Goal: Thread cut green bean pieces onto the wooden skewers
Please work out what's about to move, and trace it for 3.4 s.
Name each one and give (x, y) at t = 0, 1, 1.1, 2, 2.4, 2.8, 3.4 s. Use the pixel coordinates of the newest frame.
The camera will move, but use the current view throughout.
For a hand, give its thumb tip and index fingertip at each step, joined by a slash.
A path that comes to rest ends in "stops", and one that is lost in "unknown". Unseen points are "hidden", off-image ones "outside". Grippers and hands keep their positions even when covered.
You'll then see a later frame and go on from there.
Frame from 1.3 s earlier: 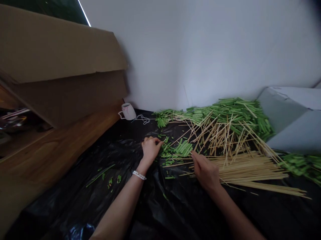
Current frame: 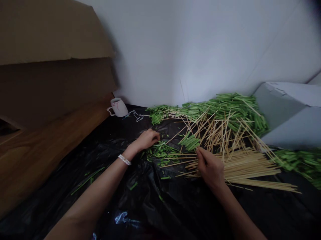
wooden skewer with green bean pieces: (190, 142) (189, 143) (189, 143) (165, 138) (174, 125) (194, 112) (219, 110)
left hand: (157, 140)/(160, 142) (165, 150)/(168, 149) (172, 153)/(173, 149) (143, 129)/(142, 129) (192, 147)/(190, 148) (196, 132)/(198, 133) (215, 112)/(216, 109)
right hand: (197, 153)/(195, 148) (197, 153)/(193, 147) (196, 154)/(193, 148) (196, 157)/(189, 150) (194, 155)/(189, 154) (186, 159)/(182, 156) (182, 162)/(180, 160)

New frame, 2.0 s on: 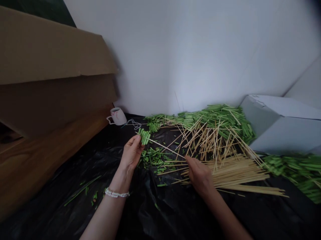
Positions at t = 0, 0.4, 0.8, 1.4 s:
wooden skewer with green bean pieces: (161, 145) (170, 134) (187, 122) (210, 119)
left hand: (142, 137)/(140, 137) (186, 154)/(185, 154) (189, 139)/(192, 140) (206, 121)/(207, 119)
right hand: (191, 163)/(184, 157) (189, 162)/(184, 161) (182, 165)/(178, 163) (178, 168)/(176, 167)

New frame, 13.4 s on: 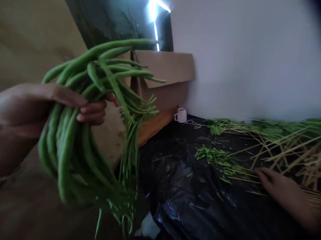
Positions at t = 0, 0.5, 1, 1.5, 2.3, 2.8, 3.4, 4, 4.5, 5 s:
bunch of long green beans: hidden (157, 147) (157, 144) (170, 146) stops
pile of bare wooden skewers: (308, 197) (308, 197) (308, 197) (308, 197) (308, 197) (308, 197) outside outside outside outside
right hand: (256, 173)/(253, 172) (254, 170)/(251, 171) (254, 169)/(251, 170) (256, 167)/(252, 169) outside/(317, 158) outside outside outside unknown

